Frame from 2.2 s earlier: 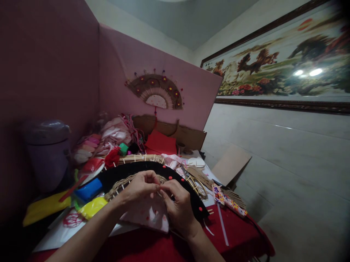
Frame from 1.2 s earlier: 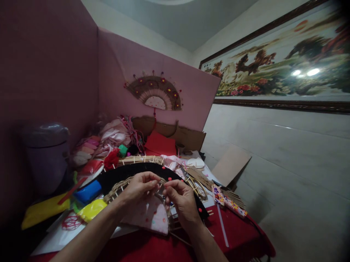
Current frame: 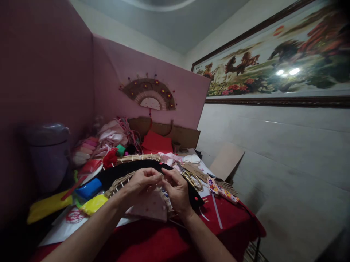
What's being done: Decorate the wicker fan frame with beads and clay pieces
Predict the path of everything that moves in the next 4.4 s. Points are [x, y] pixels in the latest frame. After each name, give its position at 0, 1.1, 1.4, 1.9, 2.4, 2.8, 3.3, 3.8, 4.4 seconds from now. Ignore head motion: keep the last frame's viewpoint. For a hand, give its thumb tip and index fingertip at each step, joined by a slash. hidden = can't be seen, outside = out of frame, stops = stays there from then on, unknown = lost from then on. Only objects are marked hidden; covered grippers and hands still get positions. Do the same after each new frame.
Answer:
floral patterned glue gun: [219, 191] [219, 191] [219, 191] [219, 191] [219, 191] [215, 185] [218, 177] [223, 168] [162, 158]
left hand: [164, 176]/[157, 182] [158, 169]/[154, 175] [157, 172]/[155, 171] [154, 166]/[154, 169] [153, 166]/[149, 168] [149, 165]/[145, 168] [149, 166]/[145, 169] [149, 165]/[145, 169] [139, 161]/[138, 165]
right hand: [159, 181]/[160, 172] [164, 181]/[160, 182] [162, 182]/[158, 184] [162, 182]/[159, 186] [168, 178]/[164, 184] [222, 189]/[216, 182] [220, 185]/[219, 180] [222, 170]/[219, 179] [159, 162]/[167, 174]

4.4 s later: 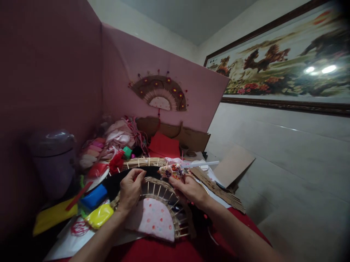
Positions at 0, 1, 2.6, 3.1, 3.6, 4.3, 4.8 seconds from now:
floral patterned glue gun: [173, 173] [163, 170] [168, 163] [218, 166] [219, 194] hidden hidden
right hand: [169, 177]/[177, 191] [162, 176]/[172, 183] [171, 164]/[170, 173] [219, 166]/[214, 172] [224, 200]/[219, 190] [164, 158]/[163, 164] [162, 160]/[167, 165]

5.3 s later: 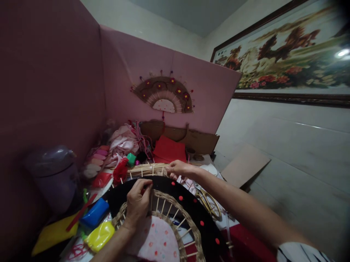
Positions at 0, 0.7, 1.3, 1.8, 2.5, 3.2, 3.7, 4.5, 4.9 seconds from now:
wicker fan with black felt band: [163, 205] [164, 208] [164, 211] [165, 212] [163, 214] [162, 215] [162, 214] [163, 211] [162, 209]
left hand: [151, 184]/[153, 184] [153, 185]/[155, 185] [154, 188]/[158, 188] [153, 189]/[157, 188] [154, 192]/[160, 189] [159, 195]/[164, 194] [155, 199]/[166, 192] [154, 198]/[164, 190] [152, 198]/[163, 189]

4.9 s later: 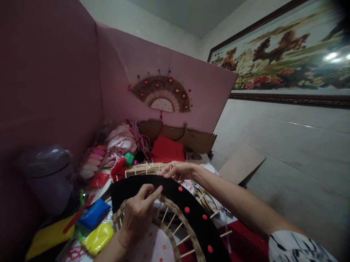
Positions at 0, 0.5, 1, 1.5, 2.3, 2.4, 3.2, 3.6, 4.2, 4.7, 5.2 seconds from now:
wicker fan with black felt band: [161, 209] [161, 208] [164, 201] [163, 190] stops
small red clay piece: [161, 187] [161, 188] [162, 181] [159, 173] stops
left hand: [151, 197]/[162, 188] [148, 198]/[161, 185] [148, 196]/[158, 181] [150, 189]/[152, 178] [152, 184]/[154, 185] [154, 186]/[154, 187] [159, 195]/[154, 195] [156, 194]/[153, 193] [159, 191]/[158, 192] [148, 183]/[148, 183] [161, 193]/[163, 192]
right hand: [164, 178]/[160, 178] [164, 177]/[158, 177] [165, 173]/[161, 172] [161, 162]/[162, 161] [157, 195]/[155, 190] [154, 197]/[152, 192] [158, 199]/[156, 200] [157, 199]/[158, 201] [157, 191]/[157, 193] [162, 190]/[162, 195] [161, 189]/[163, 193]

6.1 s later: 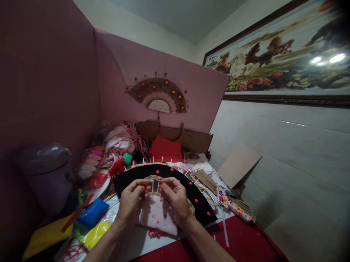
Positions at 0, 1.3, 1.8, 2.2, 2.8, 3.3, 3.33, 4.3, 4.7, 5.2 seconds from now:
left hand: [147, 186]/[147, 184] [154, 186]/[153, 184] [163, 195]/[165, 191] [154, 183]/[152, 191] [154, 185]/[152, 188] [157, 188]/[156, 181] [157, 188]/[157, 182] [153, 186]/[156, 177] [152, 182]/[157, 179] [159, 190]/[156, 186]
right hand: [163, 183]/[162, 184] [164, 183]/[161, 186] [164, 187]/[162, 202] [167, 182]/[157, 196] [166, 183]/[157, 197] [157, 193]/[155, 191] [157, 193]/[155, 192] [153, 200]/[147, 195] [154, 199]/[147, 197] [160, 193]/[155, 195]

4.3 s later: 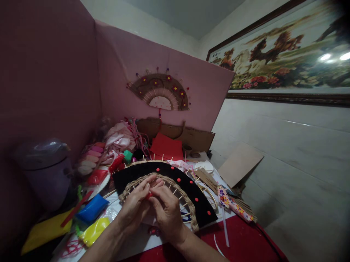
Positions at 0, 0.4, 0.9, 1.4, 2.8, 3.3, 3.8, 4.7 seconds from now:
left hand: [153, 184]/[156, 175] [151, 180]/[157, 177] [159, 188]/[155, 184] [159, 186]/[158, 189] [153, 187]/[150, 184] [156, 185]/[156, 185] [158, 188]/[157, 195] [153, 179]/[153, 189]
right hand: [153, 198]/[146, 193] [153, 197]/[146, 194] [159, 191]/[155, 193] [161, 185]/[159, 184] [162, 182]/[160, 185] [161, 185]/[162, 185] [156, 191]/[155, 184] [194, 179]/[188, 176]

